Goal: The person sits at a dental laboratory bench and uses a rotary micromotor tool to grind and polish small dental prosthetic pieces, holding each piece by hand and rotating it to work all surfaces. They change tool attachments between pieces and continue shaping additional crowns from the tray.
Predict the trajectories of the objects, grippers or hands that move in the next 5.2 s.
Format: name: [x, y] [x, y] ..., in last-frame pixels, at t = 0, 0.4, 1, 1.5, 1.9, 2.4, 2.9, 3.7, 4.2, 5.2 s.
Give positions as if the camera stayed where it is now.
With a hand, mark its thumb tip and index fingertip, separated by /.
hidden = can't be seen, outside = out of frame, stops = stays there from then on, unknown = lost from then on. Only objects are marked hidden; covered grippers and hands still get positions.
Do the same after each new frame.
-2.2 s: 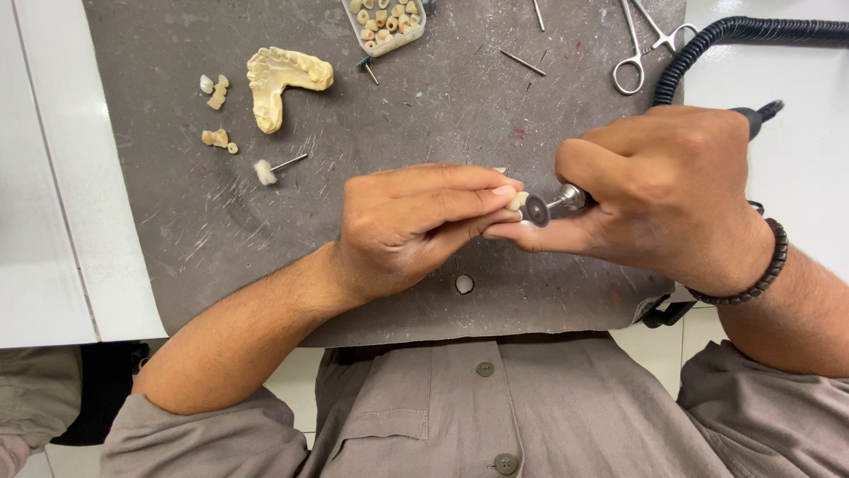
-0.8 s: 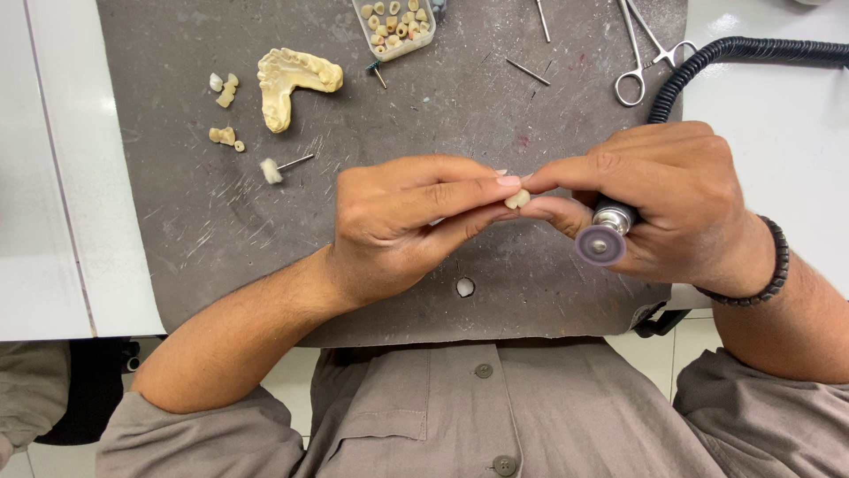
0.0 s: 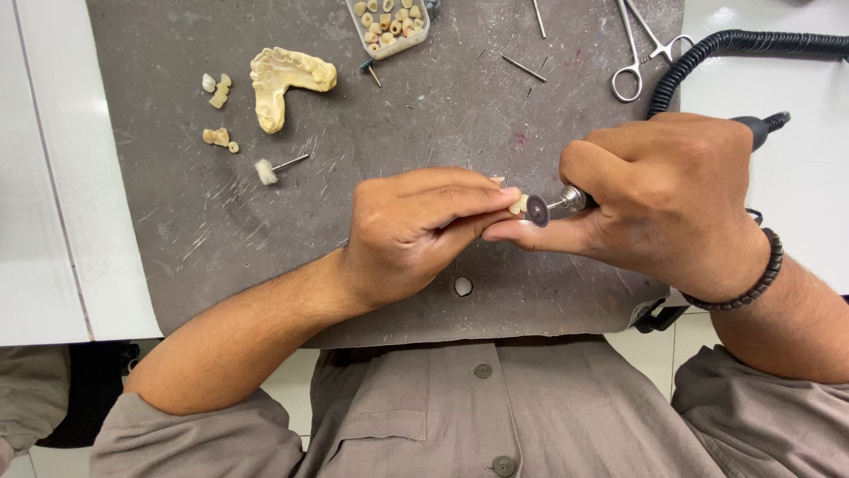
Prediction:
small ivory dental bridge: [519, 203] [516, 201] [516, 207] [517, 208] [517, 209] [516, 209] [523, 208] [533, 295] [524, 230] [524, 219]
black rotary micromotor handpiece with grinding disc: [647, 167] [645, 172] [644, 174] [644, 174] [643, 175] [643, 175] [649, 178] [639, 252] [634, 222] [652, 181]
left hand: [506, 223]/[514, 193] [502, 215]/[509, 191] [503, 222]/[514, 193] [503, 223]/[514, 194] [505, 222]/[513, 196] [505, 224]/[512, 197] [506, 224]/[513, 197] [517, 305]/[523, 274] [515, 251]/[514, 215] [512, 242]/[516, 213]
right hand: [510, 237]/[615, 200] [511, 236]/[613, 203] [511, 242]/[613, 207] [515, 248]/[616, 208] [515, 243]/[615, 207] [512, 244]/[611, 207] [515, 240]/[617, 203] [558, 289]/[545, 275] [541, 232]/[544, 210] [510, 261]/[628, 219]

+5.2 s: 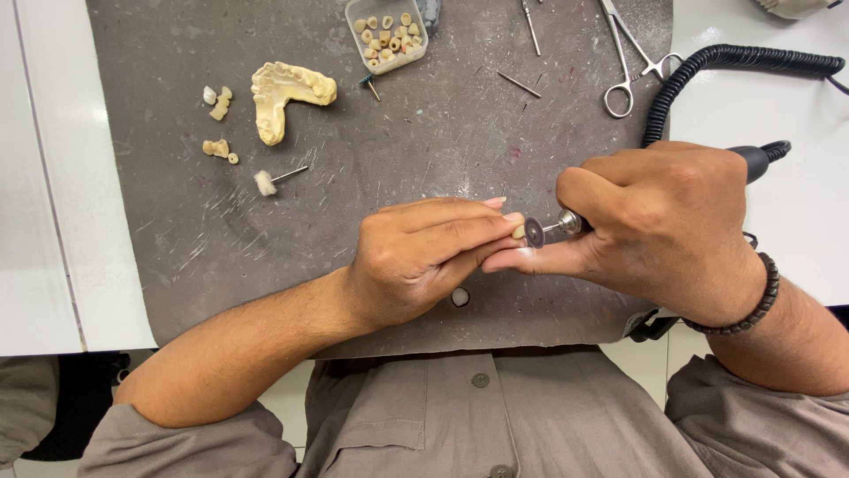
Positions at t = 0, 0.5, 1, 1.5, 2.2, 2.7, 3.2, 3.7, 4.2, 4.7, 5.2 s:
black rotary micromotor handpiece with grinding disc: [645, 195] [645, 196] [646, 196] [645, 197] [644, 198] [645, 198] [644, 198] [647, 199] [646, 201] [645, 216] [632, 224]
left hand: [508, 253]/[512, 226] [506, 253]/[510, 223] [507, 255]/[510, 224] [508, 254]/[508, 224] [511, 254]/[511, 227] [510, 256]/[513, 227] [512, 258]/[516, 226] [510, 255]/[513, 226] [511, 254]/[511, 226] [498, 231]/[504, 212] [506, 239]/[512, 215]
right hand: [506, 272]/[622, 232] [511, 271]/[615, 229] [510, 273]/[619, 230] [508, 273]/[618, 234] [510, 277]/[621, 235] [510, 276]/[622, 236] [512, 279]/[623, 237] [511, 276]/[623, 236] [511, 275]/[621, 236] [535, 228]/[534, 193] [542, 224]/[534, 203]

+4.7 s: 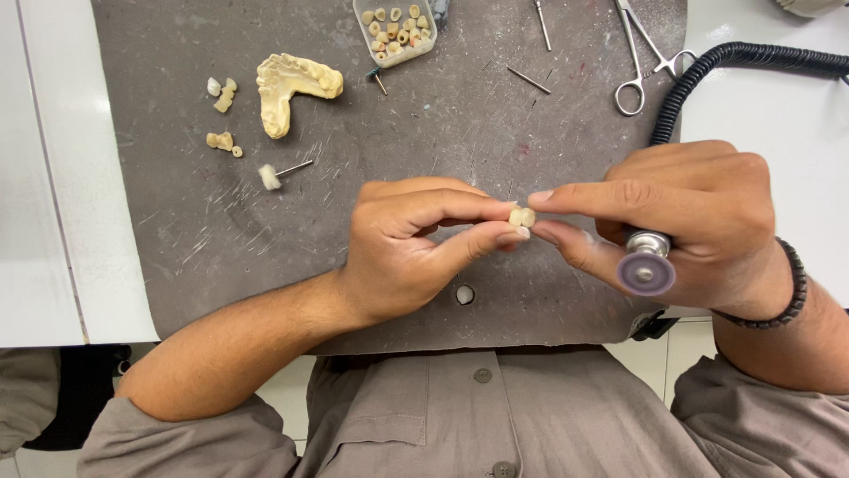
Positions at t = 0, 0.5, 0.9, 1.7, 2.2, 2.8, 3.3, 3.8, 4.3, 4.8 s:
small ivory dental bridge: [523, 216] [516, 222] [525, 232] [523, 241] [523, 244] [525, 247] [524, 242] [526, 248] [526, 261] [525, 262]
black rotary micromotor handpiece with grinding disc: [655, 216] [642, 224] [647, 192] [645, 199] [646, 200] [649, 200] [651, 205] [645, 202] [646, 209] [645, 209]
left hand: [505, 229]/[512, 210] [513, 237]/[520, 214] [515, 251]/[518, 218] [519, 258]/[522, 228] [519, 261]/[522, 228] [516, 263]/[519, 233] [518, 258]/[518, 227] [516, 262]/[518, 232] [508, 272]/[525, 242] [506, 275]/[523, 246]
right hand: [543, 226]/[543, 191] [550, 223]/[542, 202] [511, 264]/[616, 220] [510, 275]/[614, 231] [511, 274]/[617, 231] [513, 280]/[622, 232] [510, 276]/[619, 236] [512, 279]/[618, 232] [512, 283]/[618, 240] [513, 285]/[621, 240]

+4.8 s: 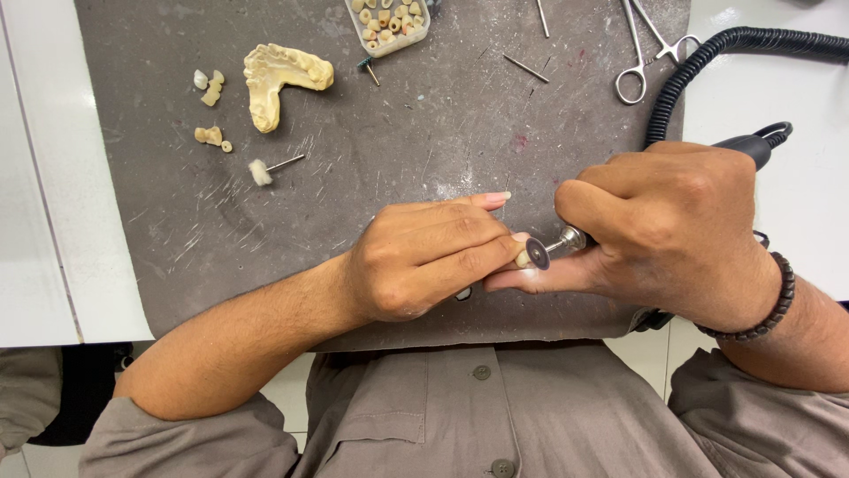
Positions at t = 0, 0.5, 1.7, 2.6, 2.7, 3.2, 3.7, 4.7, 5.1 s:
small ivory dental bridge: [523, 256] [522, 255] [523, 246] [526, 239] [527, 242] [524, 247] [523, 248] [533, 319] [526, 247]
black rotary micromotor handpiece with grinding disc: [646, 200] [645, 201] [653, 212] [643, 194] [648, 195] [653, 199] [650, 201] [653, 271] [642, 226]
left hand: [503, 270]/[520, 240] [508, 273]/[521, 240] [515, 258]/[514, 238] [516, 253]/[519, 227] [514, 256]/[516, 228] [516, 257]/[517, 233] [515, 262]/[516, 235] [527, 330]/[531, 306] [508, 258]/[531, 223]
right hand: [511, 280]/[621, 233] [510, 279]/[617, 232] [516, 270]/[612, 235] [507, 271]/[613, 221] [507, 273]/[617, 223] [514, 279]/[628, 233] [512, 279]/[620, 230] [560, 311]/[553, 293] [547, 254]/[546, 223]

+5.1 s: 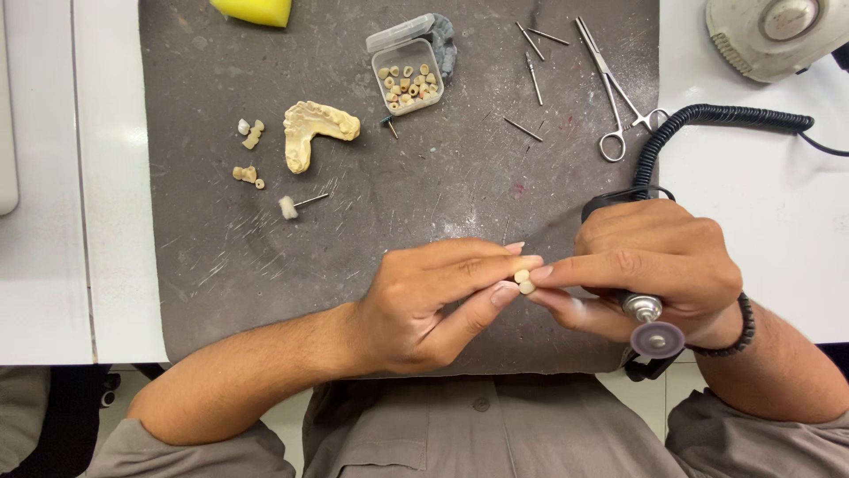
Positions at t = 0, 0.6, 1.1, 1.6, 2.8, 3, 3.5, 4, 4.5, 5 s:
small ivory dental bridge: [524, 281] [513, 262] [521, 262] [525, 261] [525, 273] [526, 273] [526, 268] [525, 262] [531, 281] [528, 280]
black rotary micromotor handpiece with grinding disc: [624, 266] [611, 260] [615, 264] [635, 231] [636, 232] [637, 232] [619, 255] [621, 245] [659, 230] [653, 230]
left hand: [508, 292]/[529, 261] [495, 261]/[523, 284] [505, 267]/[539, 265] [507, 276]/[532, 258] [510, 282]/[532, 267] [512, 281]/[533, 269] [505, 258]/[530, 275] [508, 267]/[531, 278] [514, 298]/[537, 273] [513, 296]/[535, 277]
right hand: [543, 289]/[542, 260] [522, 274]/[530, 243] [532, 266]/[533, 237] [510, 272]/[602, 254] [515, 277]/[613, 260] [516, 278]/[616, 261] [516, 276]/[531, 249] [517, 270]/[563, 248] [521, 290]/[626, 260] [518, 295]/[626, 266]

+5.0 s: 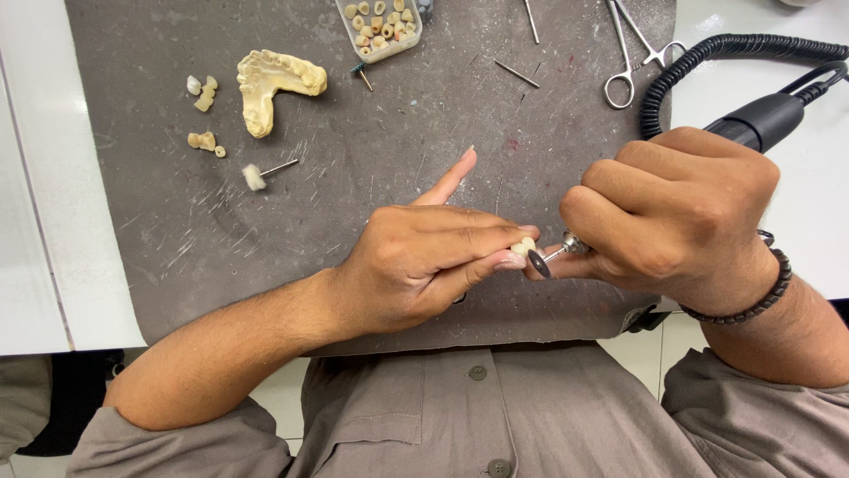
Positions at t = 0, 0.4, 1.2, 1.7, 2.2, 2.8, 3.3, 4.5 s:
small ivory dental bridge: [523, 247] [525, 250] [525, 265] [528, 264] [528, 265] [523, 254] [522, 259] [519, 242]
black rotary micromotor handpiece with grinding disc: [665, 186] [654, 206] [670, 196] [674, 190] [671, 191] [640, 230] [628, 236] [611, 231]
left hand: [507, 265]/[530, 244] [509, 271]/[532, 241] [510, 284]/[532, 262] [513, 284]/[531, 262] [514, 282]/[531, 263] [515, 275]/[524, 247] [514, 279]/[521, 253] [493, 260]/[502, 242]
right hand: [512, 264]/[632, 228] [532, 249]/[604, 232] [520, 261]/[609, 216] [526, 254]/[615, 221] [517, 265]/[616, 226] [536, 239]/[534, 227] [528, 253]/[532, 234] [526, 244]/[535, 216]

